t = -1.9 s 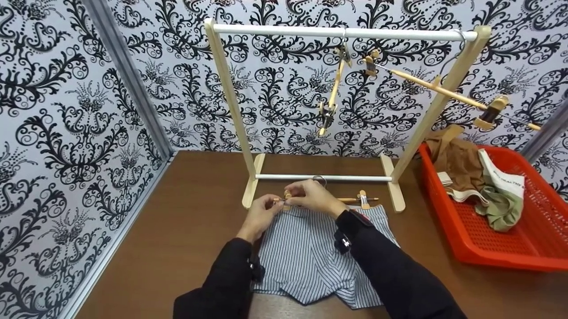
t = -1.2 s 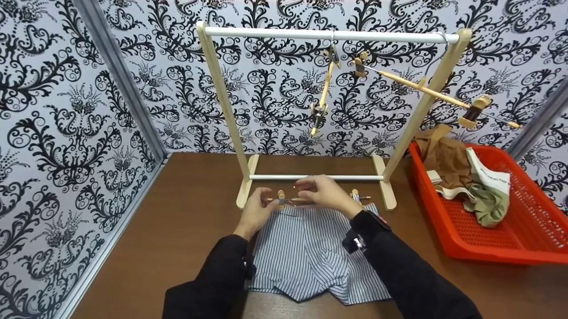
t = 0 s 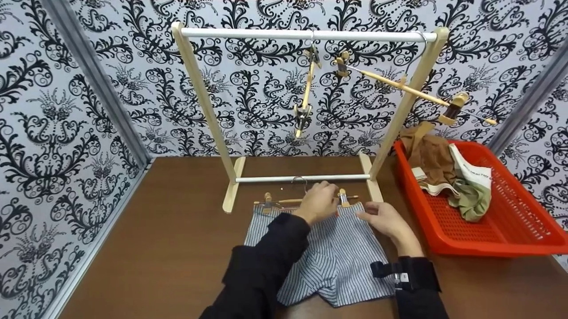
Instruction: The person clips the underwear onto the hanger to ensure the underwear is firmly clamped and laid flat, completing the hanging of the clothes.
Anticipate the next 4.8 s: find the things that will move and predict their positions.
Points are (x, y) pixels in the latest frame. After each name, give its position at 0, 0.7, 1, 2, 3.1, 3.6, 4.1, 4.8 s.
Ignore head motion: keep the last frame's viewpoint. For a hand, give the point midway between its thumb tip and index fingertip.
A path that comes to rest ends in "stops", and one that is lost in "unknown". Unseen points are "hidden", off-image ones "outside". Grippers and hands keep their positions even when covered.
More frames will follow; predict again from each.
left hand: (338, 198) (343, 196) (343, 195) (350, 191) (352, 191) (352, 191) (351, 189) (351, 184)

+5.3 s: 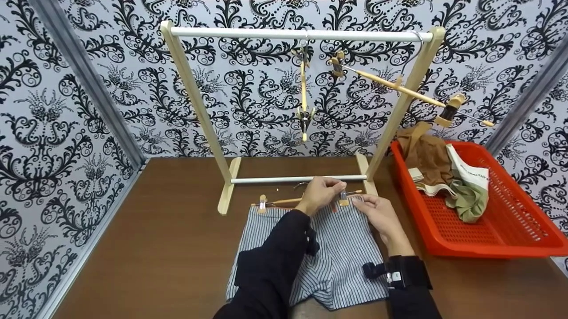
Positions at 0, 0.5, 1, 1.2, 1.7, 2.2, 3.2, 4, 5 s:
striped boxer shorts: (323, 254) (322, 254) (319, 254) (314, 253) (314, 253) (314, 253) (313, 253) (310, 249) (306, 241)
left hand: (348, 189) (347, 189) (343, 190) (337, 190) (312, 199) (306, 209) (307, 207) (302, 200) (295, 192)
right hand: (354, 202) (357, 203) (362, 201) (366, 197) (345, 203) (340, 214) (341, 218) (356, 196) (332, 197)

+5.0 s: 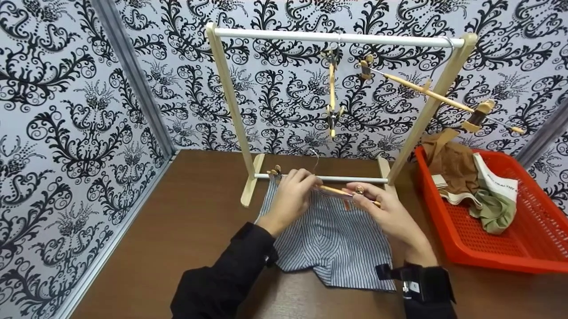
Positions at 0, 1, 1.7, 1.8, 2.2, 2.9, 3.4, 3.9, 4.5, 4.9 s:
striped boxer shorts: (325, 235) (320, 232) (292, 217) (286, 208) (272, 182) (256, 171) (257, 176) (257, 178) (257, 173) (260, 169)
wooden clip hanger: (321, 187) (311, 181) (292, 163) (289, 156) (270, 114) (249, 80) (239, 77) (238, 83) (244, 85) (244, 85)
left hand: (316, 188) (297, 183) (286, 148) (283, 139) (267, 102) (245, 71) (235, 70) (232, 77) (241, 84) (219, 92)
right hand: (353, 195) (341, 192) (311, 185) (306, 177) (285, 142) (256, 97) (243, 85) (241, 93) (246, 99) (253, 115)

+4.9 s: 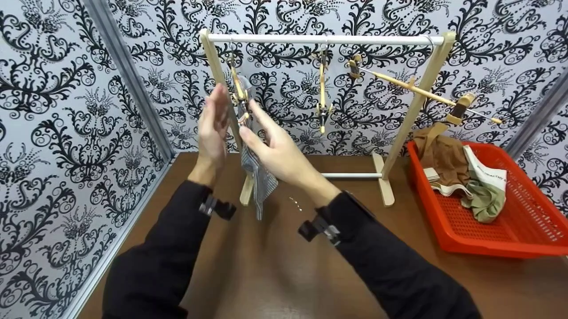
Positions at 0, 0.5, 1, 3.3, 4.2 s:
striped boxer shorts: (254, 164) (259, 144) stops
green underwear with white waistband: (485, 189) (485, 189) (485, 189) (472, 168) (411, 187)
left hand: (214, 94) (288, 162) (402, 204) (450, 199) (382, 201)
right hand: (248, 114) (312, 151) (424, 164) (484, 160) (417, 184)

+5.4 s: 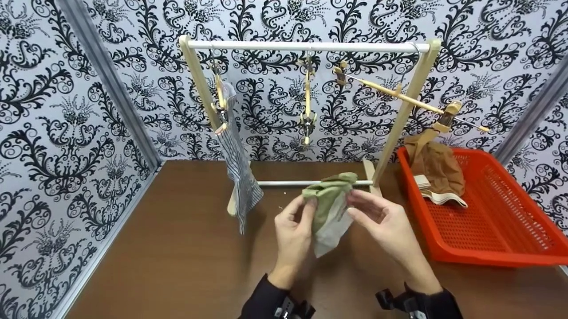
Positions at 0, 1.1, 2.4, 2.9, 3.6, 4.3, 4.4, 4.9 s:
green underwear with white waistband: (329, 211) (312, 212) (330, 231) (341, 228) (343, 231) (332, 237) (330, 237) (315, 231)
left hand: (318, 200) (301, 193) (310, 202) (345, 226) (341, 223) (320, 204) (316, 202) (284, 189)
right hand: (350, 205) (330, 222) (345, 213) (352, 208) (358, 207) (348, 214) (348, 216) (362, 217)

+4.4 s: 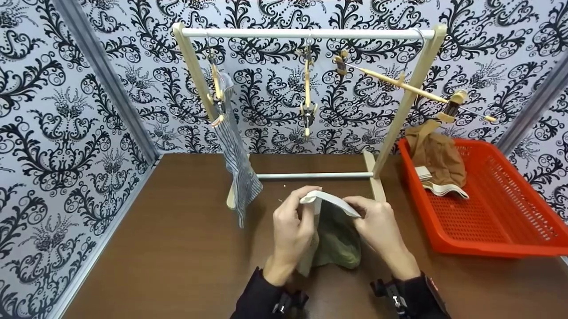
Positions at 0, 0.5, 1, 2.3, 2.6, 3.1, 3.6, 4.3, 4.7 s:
green underwear with white waistband: (331, 230) (315, 225) (321, 220) (333, 256) (331, 257) (341, 263) stops
left hand: (317, 195) (284, 182) (269, 180) (279, 210) (276, 204) (307, 224) (314, 248) (320, 238) (349, 190)
right hand: (349, 209) (363, 210) (385, 200) (383, 215) (383, 209) (363, 225) (359, 250) (371, 223) (444, 167)

